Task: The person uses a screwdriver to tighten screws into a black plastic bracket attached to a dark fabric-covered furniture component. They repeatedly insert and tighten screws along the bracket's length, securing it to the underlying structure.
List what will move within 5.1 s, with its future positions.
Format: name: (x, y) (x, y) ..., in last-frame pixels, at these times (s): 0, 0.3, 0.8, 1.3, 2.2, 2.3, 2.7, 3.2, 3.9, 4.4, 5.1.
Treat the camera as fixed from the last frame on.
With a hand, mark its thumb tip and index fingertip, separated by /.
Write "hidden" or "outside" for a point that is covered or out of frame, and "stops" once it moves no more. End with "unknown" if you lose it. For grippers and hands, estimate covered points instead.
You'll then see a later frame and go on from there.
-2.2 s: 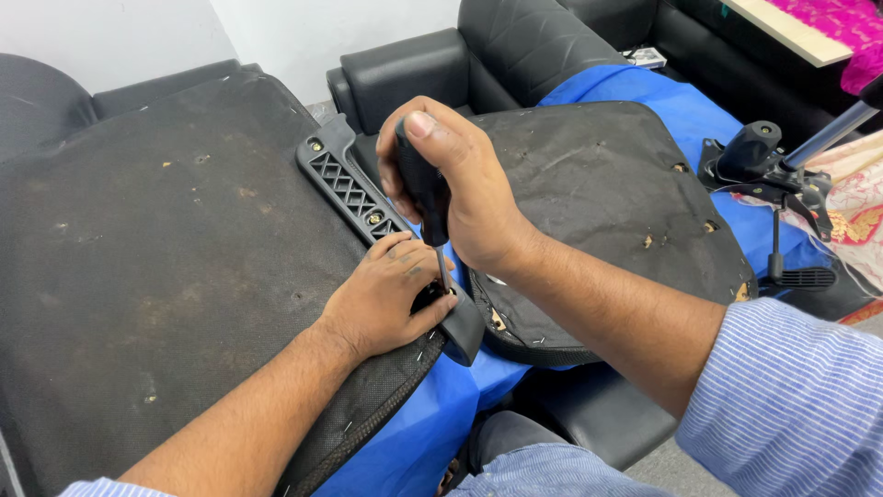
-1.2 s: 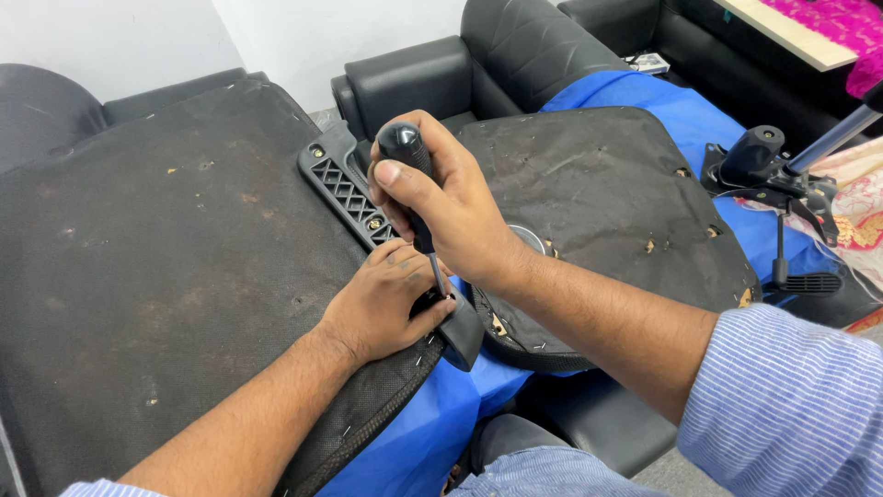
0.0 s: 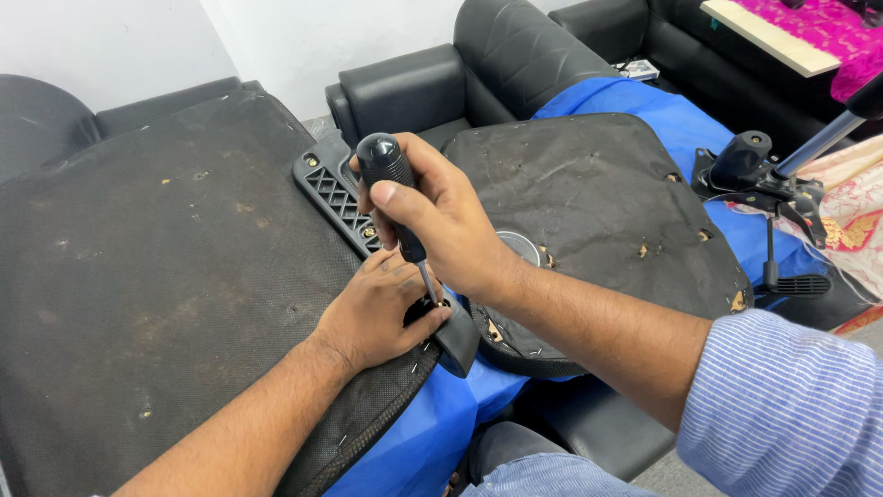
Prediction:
right hand: (377, 189)/(358, 166) (355, 207)/(361, 176) (409, 140)/(377, 190) (402, 122)/(370, 176) (414, 117)/(379, 171) (410, 114)/(374, 170) (406, 126)/(384, 173) (402, 118)/(373, 180) (397, 125)/(362, 164) (396, 127)/(369, 158) (392, 134)/(384, 160)

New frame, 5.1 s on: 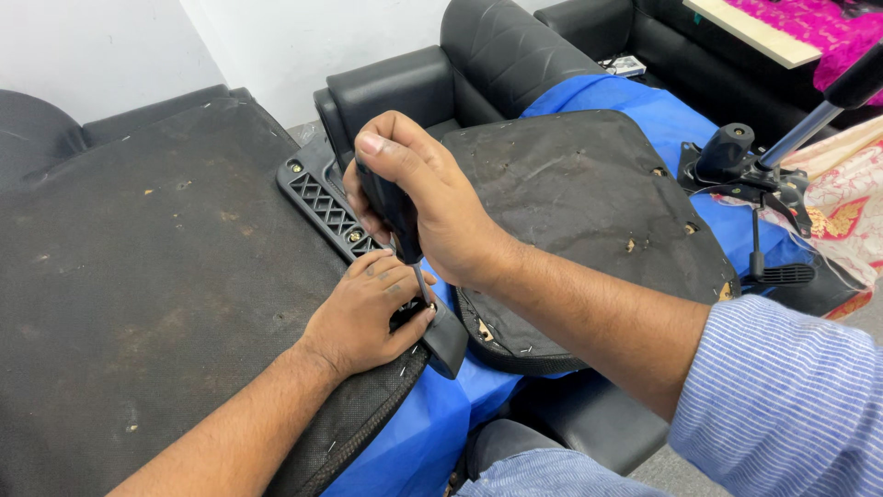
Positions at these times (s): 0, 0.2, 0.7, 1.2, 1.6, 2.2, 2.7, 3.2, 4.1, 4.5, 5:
right hand: (374, 137)/(367, 163) (395, 113)/(361, 165) (380, 121)/(364, 160) (381, 120)/(359, 163) (375, 132)/(356, 161) (370, 137)/(351, 171) (368, 137)/(353, 165) (373, 136)/(359, 170) (367, 145)/(351, 158) (363, 151)/(332, 176) (344, 180)/(332, 173)

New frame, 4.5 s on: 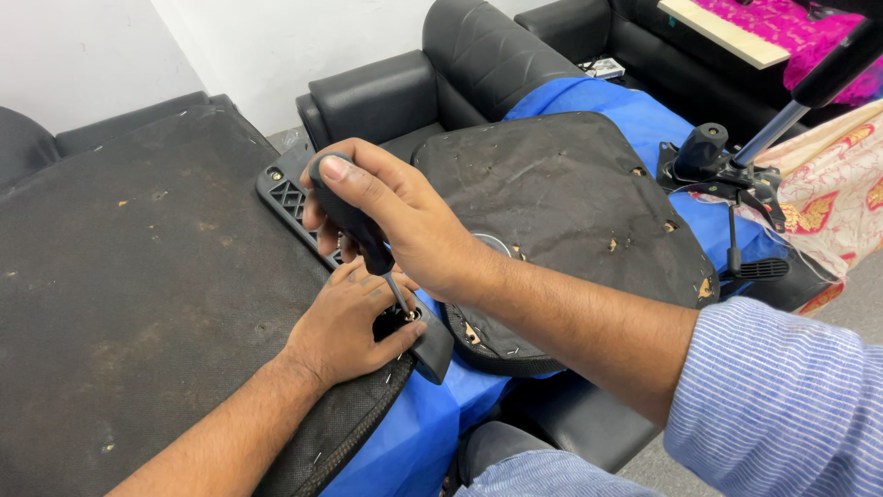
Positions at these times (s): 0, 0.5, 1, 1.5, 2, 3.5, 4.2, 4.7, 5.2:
black-handled screwdriver: (367, 237) (369, 240) (367, 240) (366, 241) (369, 243) (366, 249) (365, 236) (346, 253) (350, 247)
brass screw: (411, 316) (413, 313) (412, 316) (412, 316) (411, 317) (400, 332) (390, 331) (392, 331) (398, 327)
right hand: (337, 162)/(308, 187) (320, 192)/(308, 184) (315, 192)/(317, 176) (318, 194)/(308, 172) (321, 201)/(312, 185) (325, 209)/(302, 168) (346, 129)/(312, 156) (308, 183)/(281, 186) (340, 195)/(276, 162)

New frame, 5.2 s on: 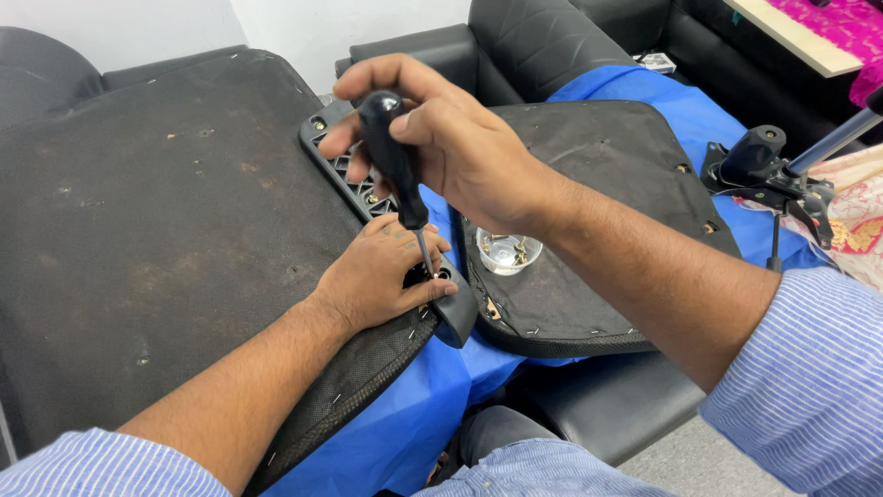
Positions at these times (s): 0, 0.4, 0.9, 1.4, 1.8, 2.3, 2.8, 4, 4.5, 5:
black-handled screwdriver: (404, 186) (506, 185) (509, 263) (491, 251) (486, 246) (442, 170) (486, 148) (400, 115) (397, 112) (390, 118)
brass screw: (436, 276) (436, 279) (440, 269) (344, 253) (311, 258) (319, 269) (352, 207) hidden hidden hidden
left hand: (454, 292)/(432, 268) (451, 296)/(438, 260) (438, 268)/(424, 259) (338, 255)/(315, 258) (298, 275)/(278, 242) (320, 278)/(307, 260) (338, 213)/(332, 202) (385, 239)/(341, 198) (384, 231)/(363, 205) (385, 231)/(365, 208)
right hand: (403, 130)/(343, 90) (435, 124)/(437, 128) (429, 209)/(437, 234) (403, 215)/(418, 223) (399, 217)/(415, 216) (440, 79)/(439, 96) (462, 54)/(468, 63) (396, 20)/(393, 29) (388, 61)/(387, 34) (375, 89)/(369, 52)

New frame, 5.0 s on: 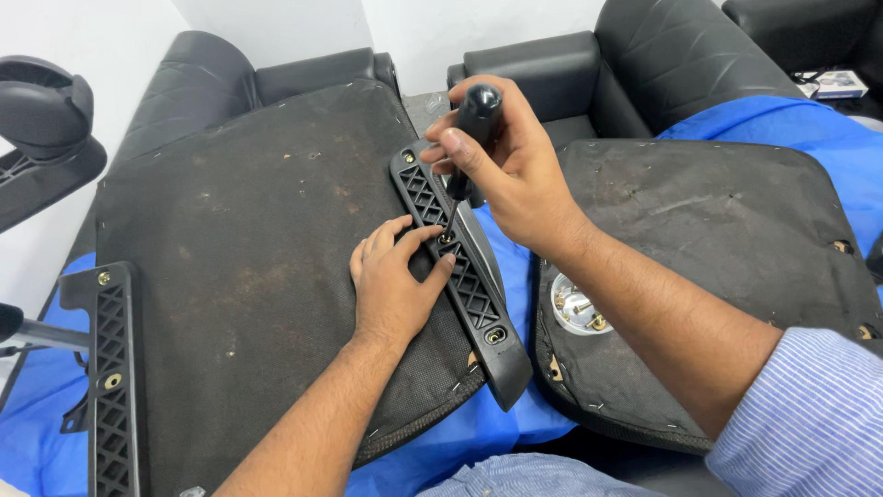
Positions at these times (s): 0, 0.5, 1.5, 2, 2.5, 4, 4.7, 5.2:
black-handled screwdriver: (464, 166) (463, 171) (451, 178) (448, 177) (452, 177) (457, 169) (454, 164) (435, 169)
brass screw: (446, 239) (439, 241) (425, 246) (434, 240) stops
left hand: (451, 261)/(436, 234) (460, 274)/(432, 225) (464, 277)/(410, 209) stops
right hand: (451, 139)/(452, 100) (490, 98)/(456, 120) (478, 87)/(452, 134) (464, 104)/(453, 138) (470, 98)/(465, 128) (466, 91)/(458, 88) (441, 106)/(458, 77) (427, 133)/(421, 77)

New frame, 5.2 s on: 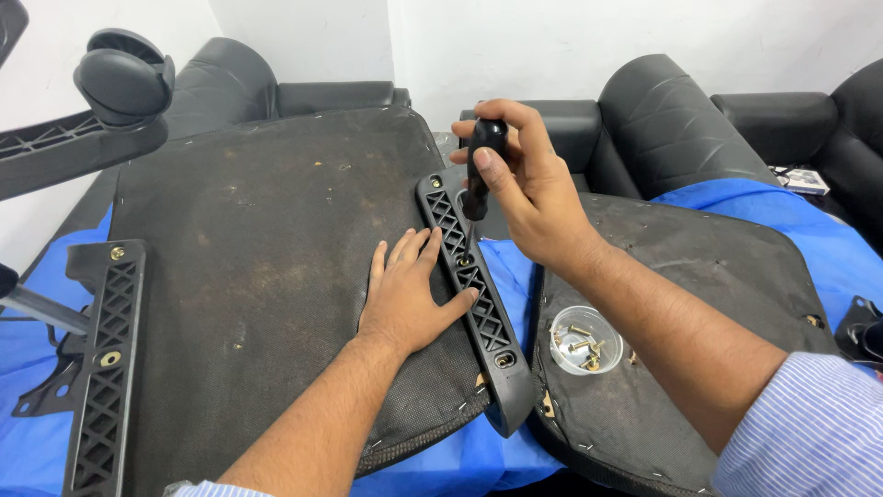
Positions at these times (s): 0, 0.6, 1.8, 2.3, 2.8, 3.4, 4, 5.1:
black-handled screwdriver: (477, 191) (485, 199) stops
right hand: (477, 157)/(478, 110) (477, 179)/(489, 134) (496, 183)/(516, 132) (496, 187)/(512, 128) (485, 191)/(510, 134) (484, 178)/(502, 128) (503, 172)/(507, 137) (516, 147)/(505, 135)

